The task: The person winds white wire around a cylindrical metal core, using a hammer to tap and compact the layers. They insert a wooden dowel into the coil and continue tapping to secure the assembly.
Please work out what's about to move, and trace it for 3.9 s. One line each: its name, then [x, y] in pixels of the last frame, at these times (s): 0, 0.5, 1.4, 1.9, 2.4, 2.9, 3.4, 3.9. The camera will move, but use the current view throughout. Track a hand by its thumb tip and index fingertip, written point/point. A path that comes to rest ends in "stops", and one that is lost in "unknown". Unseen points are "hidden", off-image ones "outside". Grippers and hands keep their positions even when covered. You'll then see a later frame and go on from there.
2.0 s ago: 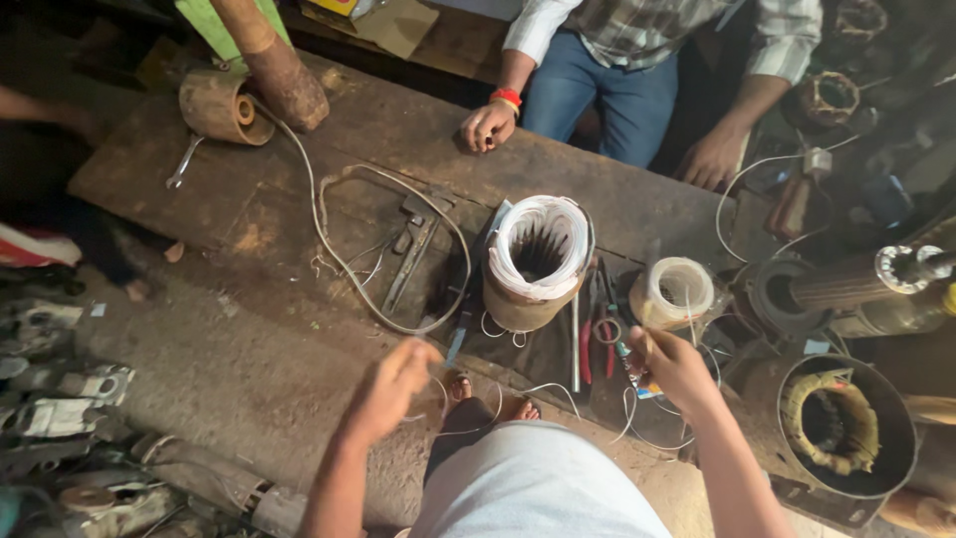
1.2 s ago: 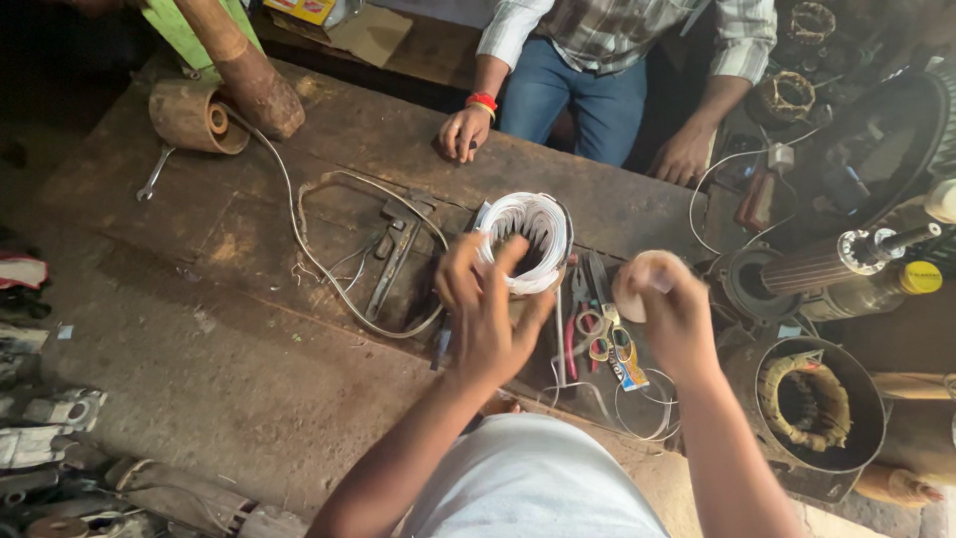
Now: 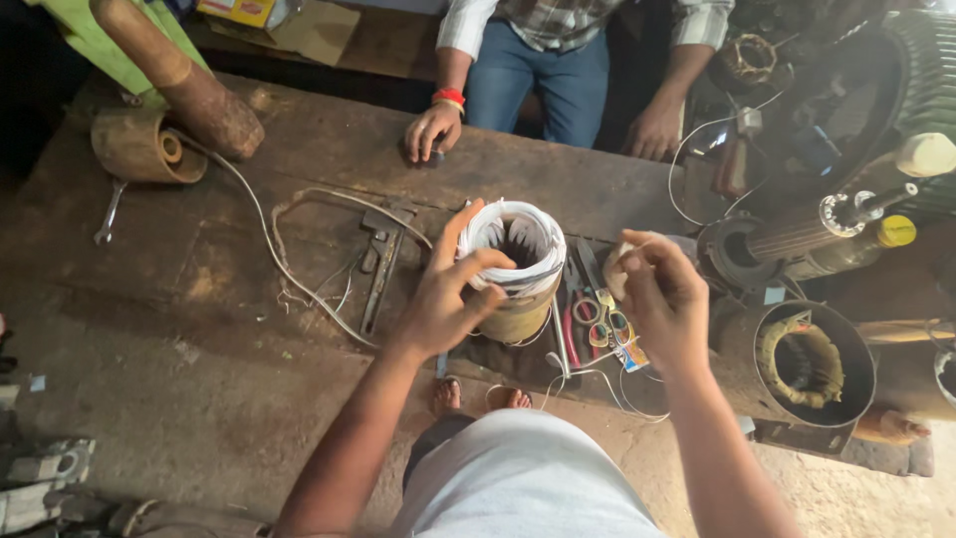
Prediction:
cylindrical metal stator with white windings: [514, 269] [500, 269] stops
thin white binding string: [597, 359] [520, 276] [500, 276] [484, 317] [473, 314] [482, 340] [505, 300] [493, 299]
left hand: [500, 291]/[509, 265] [500, 292]/[501, 271] [479, 291]/[468, 269] [482, 337]/[470, 338] [472, 391]/[471, 381] [460, 333]/[488, 333] [485, 318]/[480, 313] [498, 316]/[479, 305]
right hand: [628, 256]/[622, 247] [549, 273]/[532, 254] [525, 248]/[505, 242] [513, 265]/[533, 233] [497, 376]/[486, 353] [494, 407]/[496, 371] [527, 242]/[514, 221] [527, 255]/[502, 259]

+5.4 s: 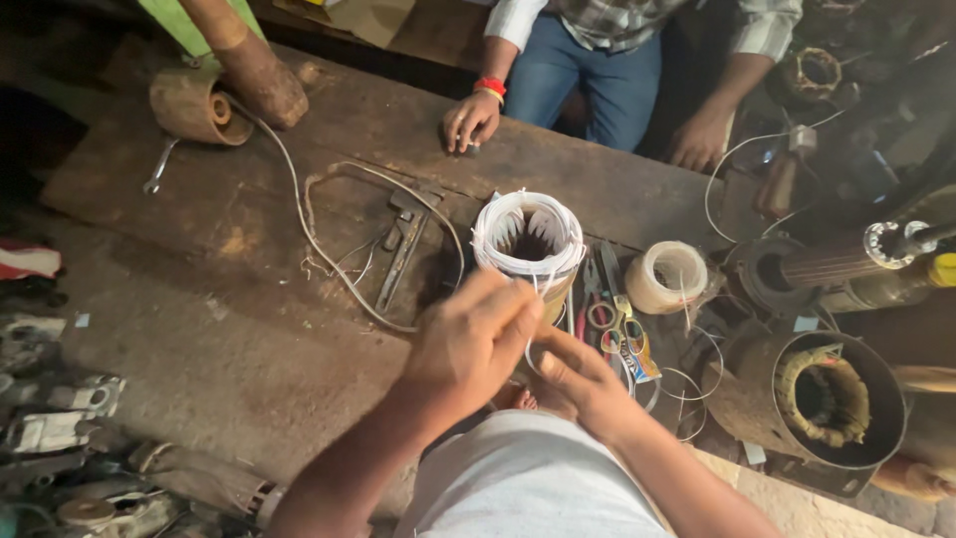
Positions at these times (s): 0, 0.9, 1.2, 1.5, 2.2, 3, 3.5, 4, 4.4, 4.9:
cylindrical metal stator with white windings: [527, 254] [527, 254] [533, 271] [522, 269] [501, 262] stops
thin white binding string: [536, 306] [531, 288] [540, 305] [545, 271] [525, 297] [512, 327] [514, 303] [511, 297] [464, 285] [464, 291]
left hand: [534, 310]/[531, 305] [537, 206]/[516, 217] [543, 257]/[507, 244] [534, 295]/[519, 270] [496, 318]/[499, 328] [477, 398]/[476, 386] [490, 381]/[489, 337] [488, 326]/[493, 314] [436, 281]/[428, 279] [422, 271]/[384, 289]
right hand: [559, 364]/[531, 344] [539, 392]/[545, 392] [568, 354]/[567, 353] [567, 260]/[569, 235] [556, 401]/[555, 398] [540, 347]/[539, 330] [518, 356]/[520, 327] [526, 318]/[529, 315] [602, 293]/[597, 297] [616, 302]/[601, 312]

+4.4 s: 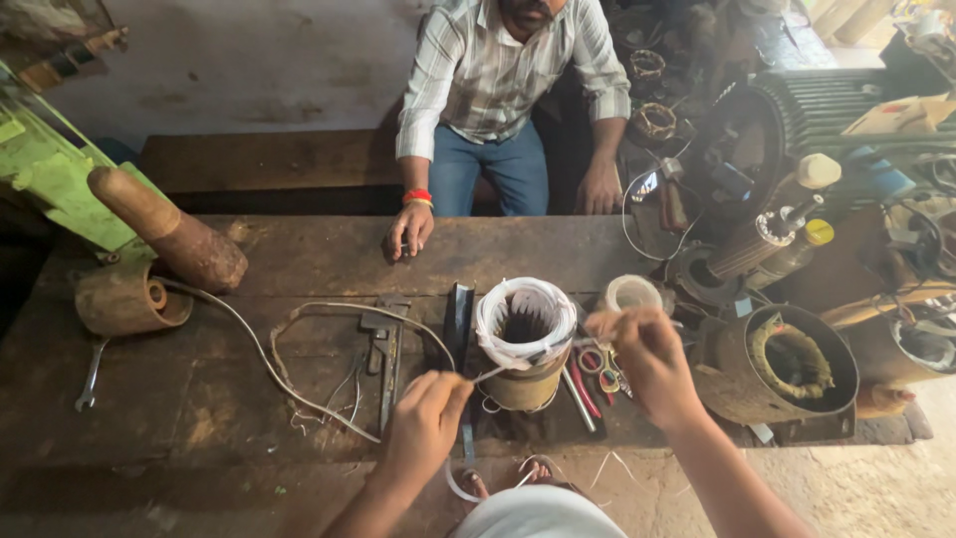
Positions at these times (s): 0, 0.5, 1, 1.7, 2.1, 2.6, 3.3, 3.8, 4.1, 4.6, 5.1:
cylindrical metal stator with white windings: [524, 341] [524, 341] [524, 341] [524, 341] [524, 341] [524, 341] [524, 341] [524, 341] [524, 341] [524, 341] [544, 325]
small red-tipped hammer with metal handle: [572, 386] [572, 386] [572, 386] [572, 386] [572, 386] [572, 386] [572, 386] [572, 386] [572, 386] [572, 386] [597, 328]
brass-handled scissors: [608, 369] [608, 369] [608, 369] [608, 369] [608, 369] [599, 343] [632, 394] [564, 357] [643, 356] [597, 353] [608, 368]
thin white binding string: [500, 369] [499, 376] [589, 379] [522, 360] [530, 358] [530, 363] [522, 375] [555, 385] [477, 468] hidden hidden
left hand: [476, 377]/[466, 378] [459, 374]/[430, 406] [575, 381]/[580, 323] [512, 387]/[503, 386] [514, 386]/[508, 383] [520, 394]/[512, 389] [520, 382]/[526, 379] [563, 433]/[558, 425] [422, 459]/[440, 426] [504, 330]/[490, 309] [576, 308]/[566, 267]
right hand: [616, 326]/[614, 331] [624, 330]/[615, 344] [593, 376]/[598, 369] [589, 369]/[592, 346] [607, 391]/[614, 363] [600, 373]/[603, 356] [617, 429]/[642, 414] [580, 408]/[593, 386] [642, 394]/[644, 390] [600, 384]/[602, 369] [586, 358]/[584, 356]

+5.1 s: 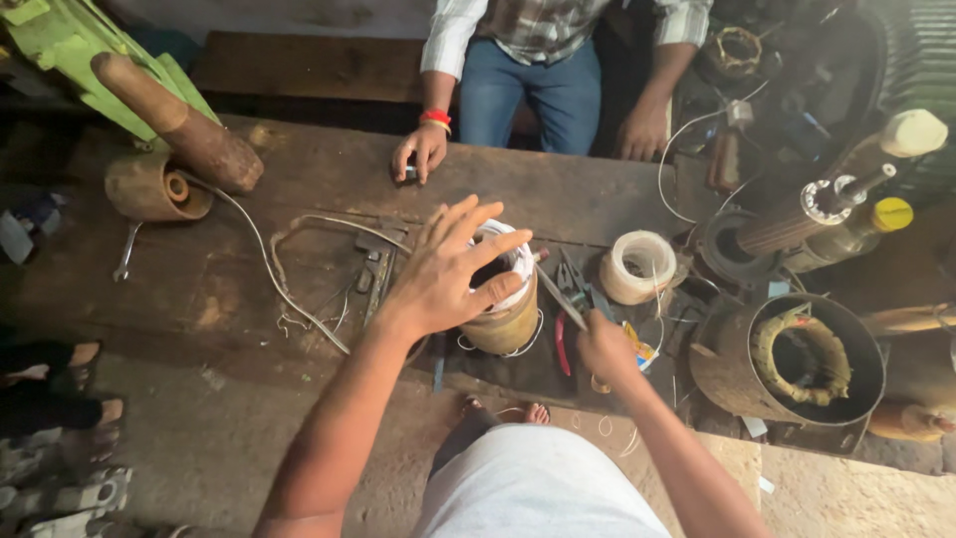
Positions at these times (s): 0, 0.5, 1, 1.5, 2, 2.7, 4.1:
cylindrical metal stator with white windings: [496, 290] [498, 296] [494, 301] [485, 305] [483, 309] [483, 311] [487, 302]
small red-tipped hammer with metal handle: [566, 303] [663, 312] [588, 331] [544, 349] [626, 374] [654, 395] [675, 333]
brass-handled scissors: [597, 344] [601, 365] stops
left hand: [521, 279]/[526, 231] [513, 305]/[537, 261] [492, 314]/[533, 262] [476, 317]/[517, 272] [470, 317]/[506, 275] [470, 318]/[500, 278] [513, 312]/[492, 237]
right hand: [583, 328]/[583, 325] [647, 352]/[642, 315] [595, 374]/[591, 334] [559, 394]/[568, 356] [592, 411]/[610, 378] [610, 426]/[641, 401] [648, 371]/[663, 341]

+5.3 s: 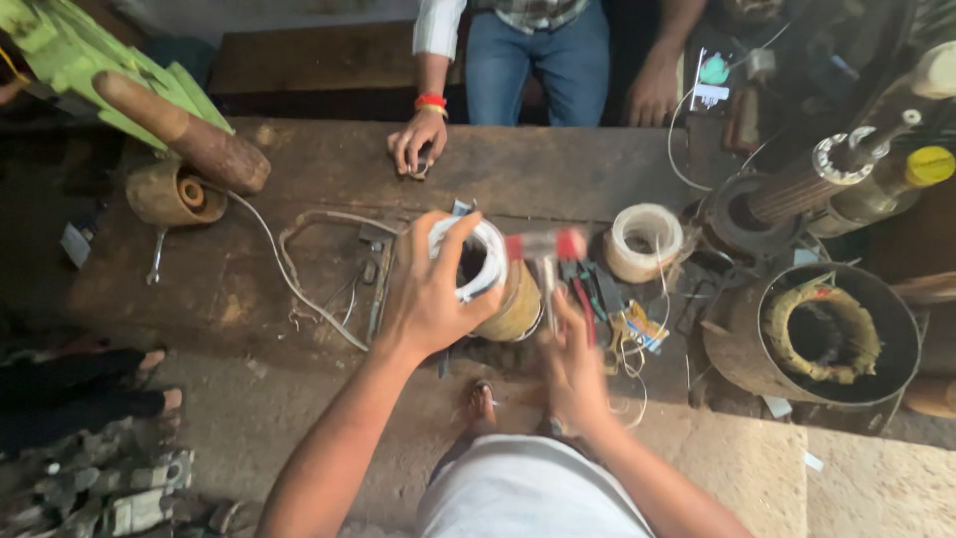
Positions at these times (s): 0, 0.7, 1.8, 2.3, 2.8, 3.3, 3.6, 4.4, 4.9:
cylindrical metal stator with white windings: [484, 276] [484, 279] [472, 297] [476, 327] [475, 302] [472, 296] [470, 285] [476, 278] [477, 290]
small red-tipped hammer with metal handle: [548, 284] [551, 290] [596, 235] [541, 307] [646, 222] [599, 276] [588, 270] [599, 248] [587, 276]
left hand: [495, 287]/[471, 217] [497, 291]/[469, 222] [494, 344]/[452, 277] [502, 380]/[456, 314] [506, 371]/[453, 309] [499, 345]/[444, 280] [502, 331]/[448, 266] [501, 318]/[448, 254] [491, 338]/[443, 269]
right hand: [561, 324]/[577, 288] [590, 324]/[586, 289] [609, 276]/[587, 243] [633, 270]/[621, 271] [641, 300]/[633, 270] [620, 322]/[618, 296] [613, 327]/[608, 289] [597, 314]/[601, 267] [619, 324]/[622, 280]

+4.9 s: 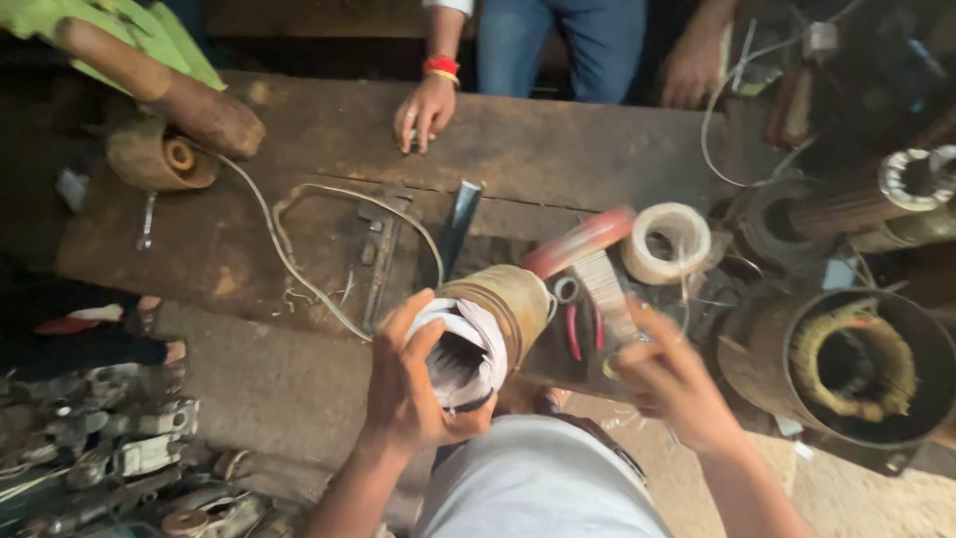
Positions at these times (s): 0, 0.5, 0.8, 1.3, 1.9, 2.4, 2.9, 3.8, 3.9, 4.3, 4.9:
cylindrical metal stator with white windings: [476, 332] [471, 332] [471, 328] [473, 337] [468, 323] [483, 302] [460, 315] [425, 340] [425, 332] [425, 336] [429, 322]
small red-tipped hammer with metal handle: [600, 287] [577, 311] [620, 258] [556, 270] [626, 266] [577, 297] [670, 316] [504, 361] [548, 352] [577, 362] [538, 332]
left hand: [490, 382]/[436, 314] [489, 374]/[430, 316] [490, 380]/[426, 318] [489, 387]/[436, 327] [500, 359]/[436, 286] [507, 329]/[447, 217] [466, 333]/[492, 268] [434, 328]/[464, 270] [424, 316]/[462, 259] [427, 313]/[465, 257] [422, 355]/[469, 301]
right hand: [632, 348]/[639, 294] [609, 375]/[617, 318] [613, 375]/[601, 314] [604, 357]/[584, 306] [638, 357]/[645, 302] [601, 366]/[617, 315] [624, 402]/[662, 355] [481, 417]/[517, 390] [499, 417]/[541, 377] [508, 408]/[553, 381] [522, 397]/[552, 357]

